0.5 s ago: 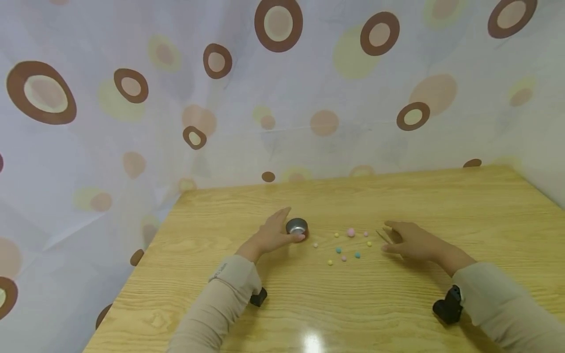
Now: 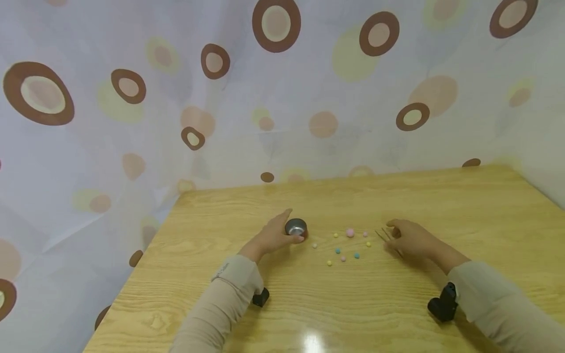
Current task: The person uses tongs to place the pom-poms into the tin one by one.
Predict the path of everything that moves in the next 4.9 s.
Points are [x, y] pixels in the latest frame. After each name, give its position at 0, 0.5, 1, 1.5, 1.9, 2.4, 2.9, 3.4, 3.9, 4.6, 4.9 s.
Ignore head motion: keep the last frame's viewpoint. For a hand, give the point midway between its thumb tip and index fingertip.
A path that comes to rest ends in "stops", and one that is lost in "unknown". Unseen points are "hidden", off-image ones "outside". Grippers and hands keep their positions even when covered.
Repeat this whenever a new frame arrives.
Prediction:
metal tweezers: [388, 239] [387, 239] [384, 237] [383, 234] [383, 234] [382, 233] [380, 232] [380, 235] [376, 238] stops

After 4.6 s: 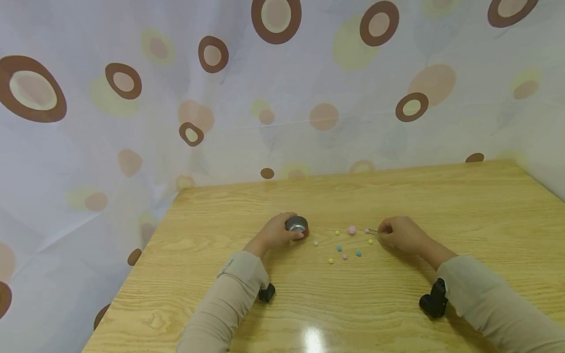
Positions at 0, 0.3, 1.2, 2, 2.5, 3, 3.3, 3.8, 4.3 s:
metal tweezers: [378, 232] [377, 233] [371, 230] [351, 226] [335, 223] [322, 225] [315, 224] [310, 226] [310, 227]
small pink pom-pom: [367, 231] [367, 232] [359, 227] [341, 222] [326, 220] [312, 222] [306, 223] [300, 226] hidden
right hand: [382, 232] [381, 232] [374, 229] [355, 226] [341, 224] [327, 226] [320, 226] [315, 225] [315, 225]

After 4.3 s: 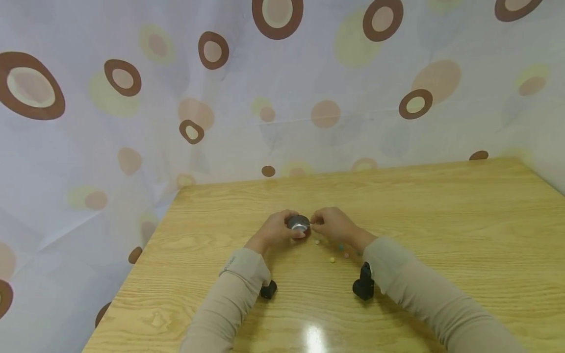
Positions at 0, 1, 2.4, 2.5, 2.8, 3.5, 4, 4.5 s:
metal tweezers: [312, 226] [338, 222] [380, 228] [380, 230] [381, 234] [385, 240] [384, 240] [375, 235]
small yellow pom-pom: [374, 240] [374, 240] [374, 240] [374, 240] [374, 240] [374, 240] [374, 240] [365, 233]
right hand: [317, 224] [342, 220] [383, 228] [384, 229] [385, 233] [387, 240] [387, 240] [378, 234]

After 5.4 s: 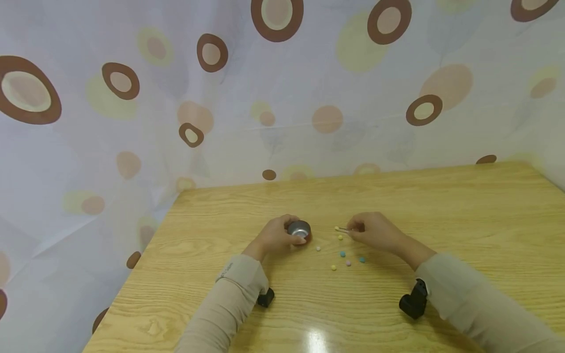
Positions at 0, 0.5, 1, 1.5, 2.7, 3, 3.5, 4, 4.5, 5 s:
metal tweezers: [347, 231] [328, 225] [317, 227] [314, 229] [332, 232] [343, 235] [353, 237] [362, 237] stops
small yellow pom-pom: [336, 227] [318, 223] [308, 225] hidden hidden hidden hidden hidden hidden hidden
right hand: [351, 230] [333, 226] [323, 227] [321, 229] [338, 233] [348, 236] [355, 237] [366, 236] stops

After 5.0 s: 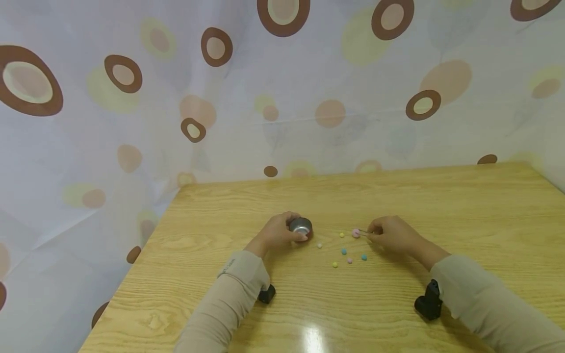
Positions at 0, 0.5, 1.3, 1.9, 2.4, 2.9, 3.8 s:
metal tweezers: [366, 233] [366, 234] [363, 230] [350, 228] [334, 225] [324, 226] [317, 228]
large pink pom-pom: [357, 233] [355, 233] [352, 228] [339, 225] [323, 223] [314, 224] [307, 227]
right hand: [371, 233] [370, 234] [369, 229] [356, 227] [341, 225] [331, 227] [323, 228]

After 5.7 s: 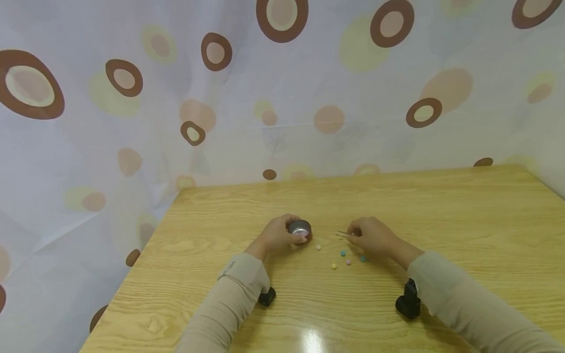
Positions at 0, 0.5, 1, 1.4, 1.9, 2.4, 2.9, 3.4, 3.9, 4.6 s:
metal tweezers: [347, 235] [350, 236] [350, 237] [350, 235] [342, 233] [328, 228] [319, 229] [315, 229] [320, 230] [345, 231]
small yellow pom-pom: [341, 236] [341, 236] [340, 236] [341, 233] [333, 231] [319, 226] [310, 227] hidden hidden hidden
right hand: [351, 235] [354, 237] [354, 238] [354, 236] [347, 233] [333, 229] [325, 230] [322, 229] [326, 231] [350, 232]

